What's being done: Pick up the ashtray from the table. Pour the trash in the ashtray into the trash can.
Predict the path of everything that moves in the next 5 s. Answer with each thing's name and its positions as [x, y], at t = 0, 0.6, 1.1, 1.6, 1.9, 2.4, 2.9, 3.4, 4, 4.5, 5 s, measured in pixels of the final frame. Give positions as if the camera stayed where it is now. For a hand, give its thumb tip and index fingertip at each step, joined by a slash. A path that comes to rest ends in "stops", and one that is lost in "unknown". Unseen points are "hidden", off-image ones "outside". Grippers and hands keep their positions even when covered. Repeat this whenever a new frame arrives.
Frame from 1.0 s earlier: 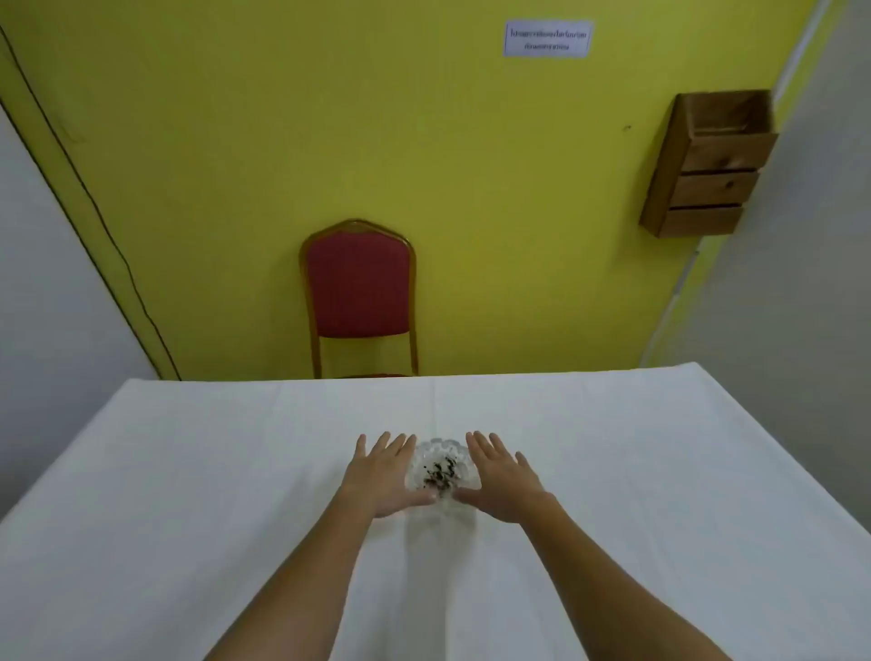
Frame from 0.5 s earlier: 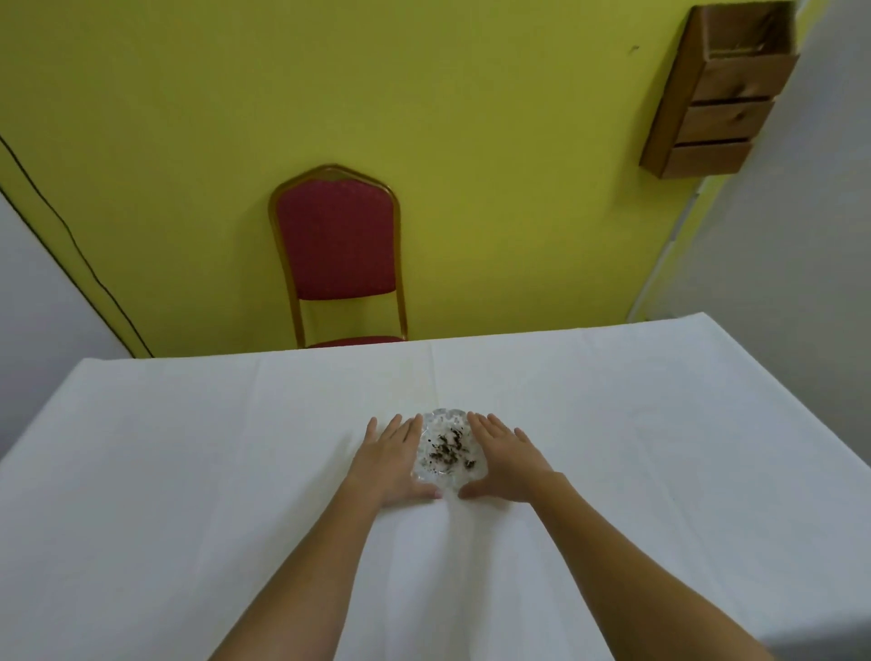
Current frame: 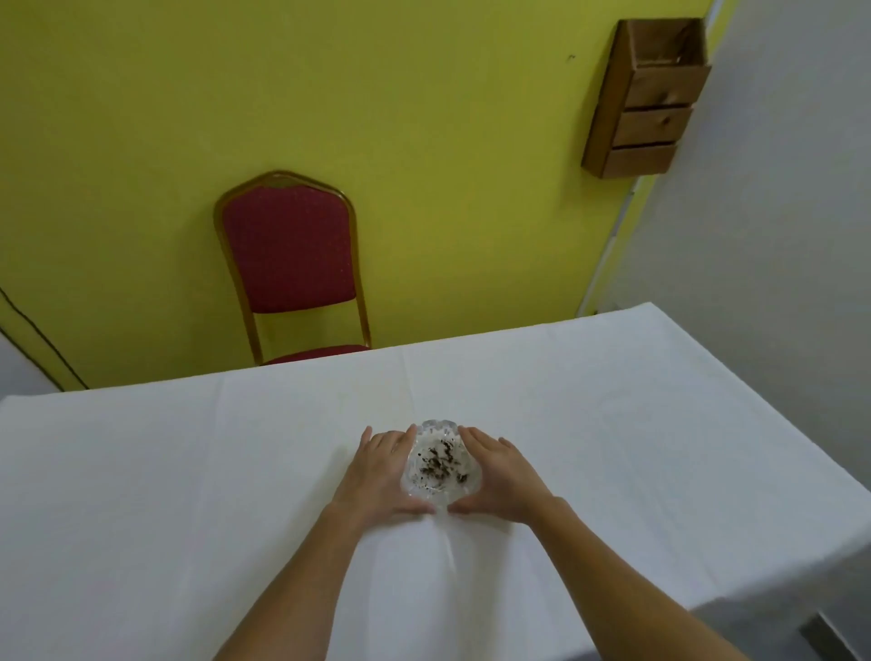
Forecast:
clear cut-glass ashtray: [441, 463] [714, 426] outside outside outside outside outside outside outside outside outside
left hand: [441, 505]/[415, 418] [687, 474]/[679, 354] outside outside outside outside outside outside outside outside outside
right hand: [445, 508]/[457, 422] [701, 479]/[747, 383] outside outside outside outside outside outside outside outside outside

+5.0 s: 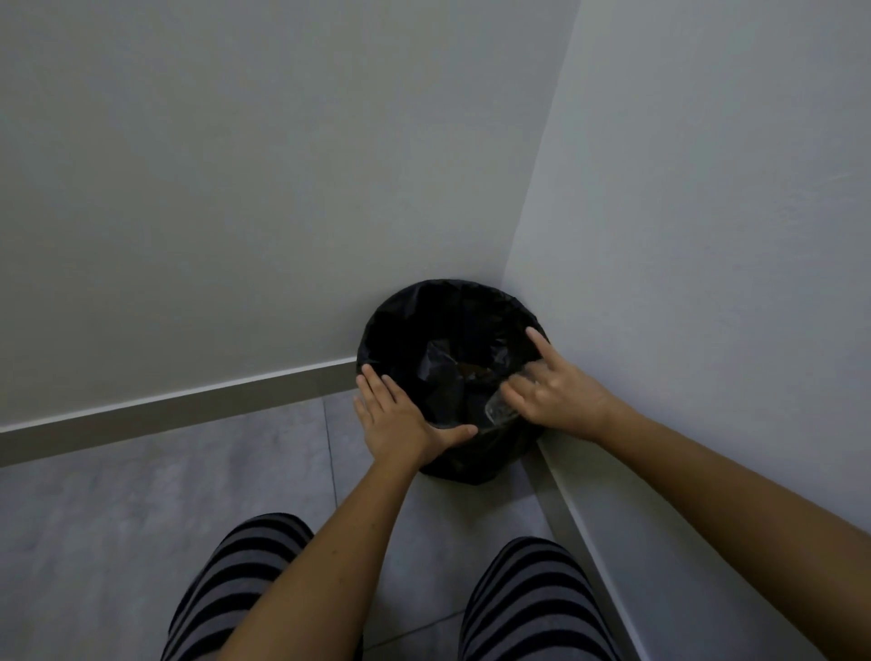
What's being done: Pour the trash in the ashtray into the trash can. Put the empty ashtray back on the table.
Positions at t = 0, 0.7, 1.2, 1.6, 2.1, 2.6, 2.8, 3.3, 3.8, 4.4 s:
clear cut-glass ashtray: [509, 399] [509, 357] [469, 250] hidden hidden hidden hidden hidden hidden hidden
left hand: [475, 429]/[380, 371] [485, 424]/[394, 366] [491, 343]/[399, 218] unknown
right hand: [533, 357]/[530, 371] [551, 354]/[539, 343] [484, 228]/[502, 233] unknown

